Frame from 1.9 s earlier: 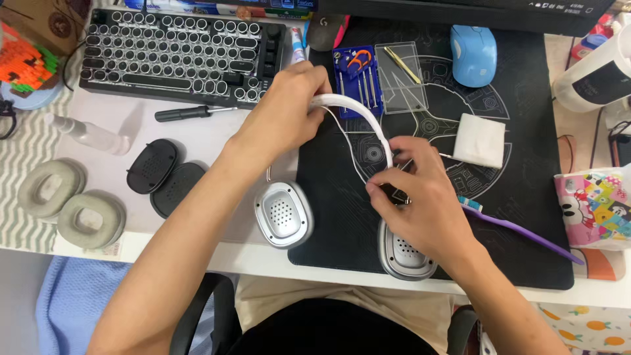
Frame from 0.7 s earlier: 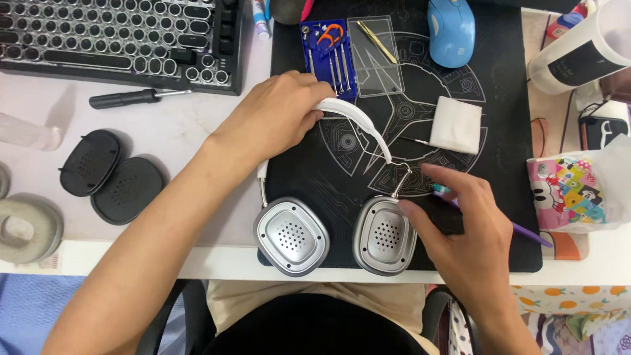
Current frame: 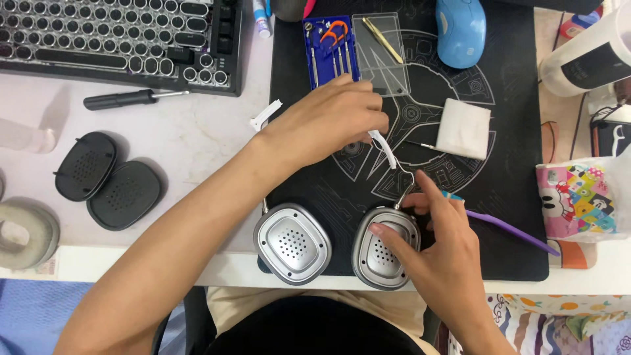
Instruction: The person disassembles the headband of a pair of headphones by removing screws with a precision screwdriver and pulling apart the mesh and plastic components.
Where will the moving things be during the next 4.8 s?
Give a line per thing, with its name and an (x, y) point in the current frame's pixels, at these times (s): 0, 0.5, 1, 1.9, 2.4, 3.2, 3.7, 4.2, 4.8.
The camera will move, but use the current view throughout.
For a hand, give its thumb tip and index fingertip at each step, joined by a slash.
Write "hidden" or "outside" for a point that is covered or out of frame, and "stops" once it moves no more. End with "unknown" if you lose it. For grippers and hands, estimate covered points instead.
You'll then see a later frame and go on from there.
white and silver headphones: (377, 138) (379, 117) (370, 123) (317, 105) (318, 108) (321, 108) (326, 110) stops
left hand: (368, 137)/(365, 139) (369, 116)/(356, 120) (355, 119)/(354, 122) (327, 275)/(327, 228) (264, 244)/(237, 202) (355, 254)/(357, 210) (369, 280)/(370, 212) (368, 277)/(370, 210) (396, 314)/(369, 206)
right hand: (375, 232)/(415, 174) (401, 193)/(391, 169) (363, 268)/(411, 195) (362, 293)/(379, 226) (386, 253)/(399, 218) (366, 302)/(404, 213) (368, 300)/(403, 209) (369, 297)/(403, 210) (418, 201)/(406, 190)

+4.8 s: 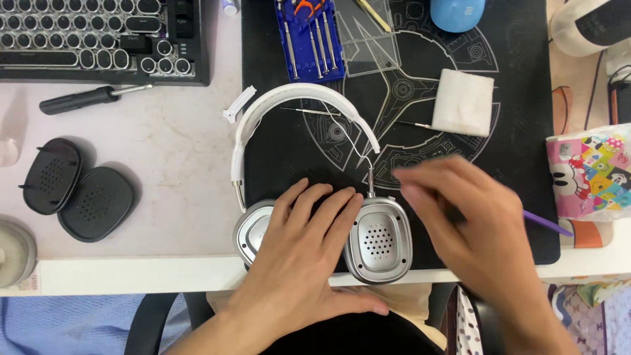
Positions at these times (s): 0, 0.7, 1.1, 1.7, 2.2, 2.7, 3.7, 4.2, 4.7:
left hand: (389, 311)/(356, 196) (392, 289)/(360, 196) (390, 287)/(360, 196) (388, 285)/(361, 196) (386, 285)/(363, 197) (378, 281)/(365, 198) (370, 181)/(380, 148) (354, 158)/(368, 150) (355, 158)/(362, 154)
right hand: (408, 189)/(394, 177) (376, 174)/(376, 180) (372, 181)/(381, 182) (378, 183)/(379, 188) (385, 187)/(385, 193) (381, 190)/(395, 171) (379, 151)/(376, 148) (360, 174)/(366, 162) (362, 160)/(362, 162)

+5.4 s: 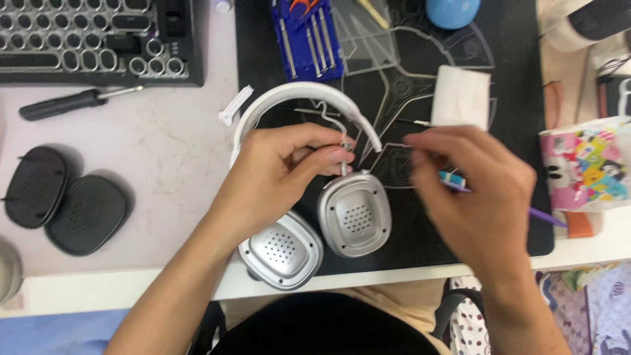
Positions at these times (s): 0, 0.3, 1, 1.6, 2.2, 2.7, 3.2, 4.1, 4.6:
white and silver headphones: (306, 90) (310, 89) (310, 89) (297, 91) (319, 93) (323, 95) stops
silver precision screwdriver: (314, 111) (314, 111) (314, 111) (311, 114) (379, 146) (391, 195) (390, 185) (353, 173) (395, 182)
left hand: (345, 156)/(352, 147) (337, 147)/(349, 142) (332, 144)/(346, 140) (308, 150)/(321, 151) (319, 138)/(332, 134) (334, 151)/(347, 148) (338, 154)/(351, 145) (339, 155)/(352, 150) (339, 155)/(351, 152)
right hand: (417, 149)/(406, 142) (436, 115)/(427, 105) (482, 67)/(472, 63) (333, 110)/(356, 131) (386, 146)/(382, 147) (370, 188)/(374, 190) (379, 174)/(375, 175) (350, 185)/(352, 174) (378, 170)/(371, 171)

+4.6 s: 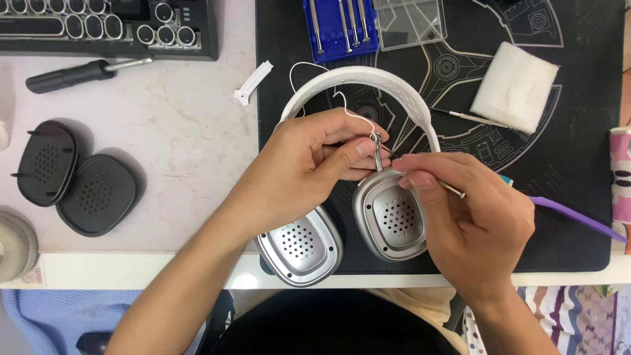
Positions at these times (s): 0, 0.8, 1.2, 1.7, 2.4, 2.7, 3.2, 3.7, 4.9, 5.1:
silver precision screwdriver: (434, 180) (446, 190) (432, 134) (403, 116) (468, 112) (475, 165) (431, 171) (426, 172) (426, 134) (425, 137)
left hand: (371, 146)/(385, 142) (372, 152)/(378, 142) (374, 153)/(392, 132) (371, 150)/(385, 140) (367, 142)/(380, 126) (366, 140)/(376, 128) (370, 140)/(383, 123) (371, 140)/(381, 125) (374, 146)/(385, 128) (379, 157)/(386, 130)
right hand: (417, 166)/(407, 168) (434, 174)/(419, 174) (413, 124)/(392, 108) (385, 128)/(386, 134) (401, 137)/(392, 134) (470, 150)/(443, 153) (420, 160)/(434, 167) (415, 157)/(428, 171) (413, 128)/(412, 136) (410, 135)/(413, 138)

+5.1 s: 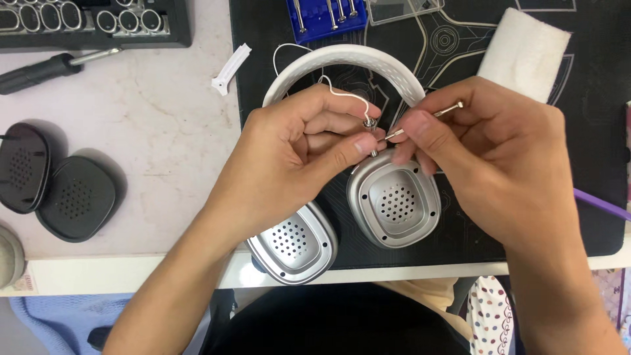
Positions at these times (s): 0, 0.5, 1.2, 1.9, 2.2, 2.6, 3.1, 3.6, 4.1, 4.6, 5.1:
white and silver headphones: (345, 54) (345, 53) (338, 55) (335, 53) (335, 52) (334, 53) (331, 54) (332, 53) (343, 47) (347, 40) (325, 52)
silver precision screwdriver: (422, 121) (420, 115) (406, 158) (409, 146) (399, 144) (405, 143) (406, 140) (406, 139) (481, 81) (497, 56) (507, 69)
left hand: (372, 145)/(378, 115) (364, 145)/(375, 126) (362, 141)/(366, 135) (361, 141)/(372, 128) (362, 144)/(372, 125) (363, 142)/(374, 120) (361, 140)/(370, 121) (360, 140)/(369, 118) (355, 140)/(365, 87) (336, 261)/(310, 237) (281, 140)/(274, 55)
right hand: (406, 119)/(410, 122) (402, 109)/(400, 108) (374, 153)/(377, 150) (391, 140)/(389, 148) (389, 144)/(391, 149) (386, 146)/(391, 152) (384, 141)/(387, 149) (386, 142)/(387, 147) (489, 80)/(464, 67) (507, 75)/(498, 66) (344, 252)/(351, 204)

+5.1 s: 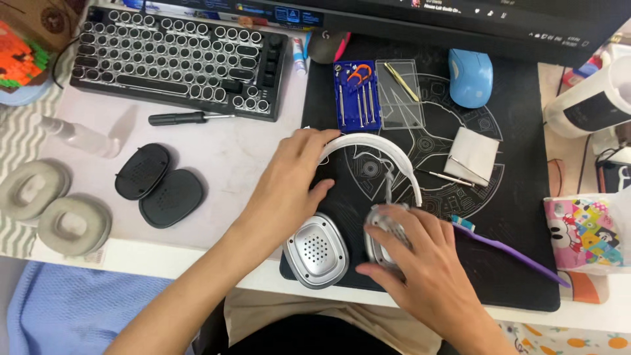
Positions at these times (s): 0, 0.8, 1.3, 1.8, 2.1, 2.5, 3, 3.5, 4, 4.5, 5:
white and silver headphones: (365, 139) (361, 127) (362, 145) (359, 156) (355, 155) (351, 156) (354, 157) (351, 154) (351, 152) (345, 150) (346, 144)
left hand: (326, 185)/(337, 136) (324, 144)/(331, 127) (329, 150)/(335, 132) (325, 158)/(338, 134) (324, 158)/(332, 142) (322, 161)/(331, 145) (329, 158)/(333, 151) (324, 156)/(331, 153) (333, 152)/(325, 156) (332, 154)/(298, 160) (326, 152)/(293, 160)
right hand: (358, 268)/(367, 231) (395, 162)/(396, 152) (389, 153)/(383, 134) (353, 152)/(336, 135) (353, 157)/(339, 136) (359, 158)/(343, 140) (356, 160)/(345, 143) (354, 162)/(344, 146) (352, 170)/(343, 154) (356, 170)/(346, 152) (378, 163)/(360, 137)

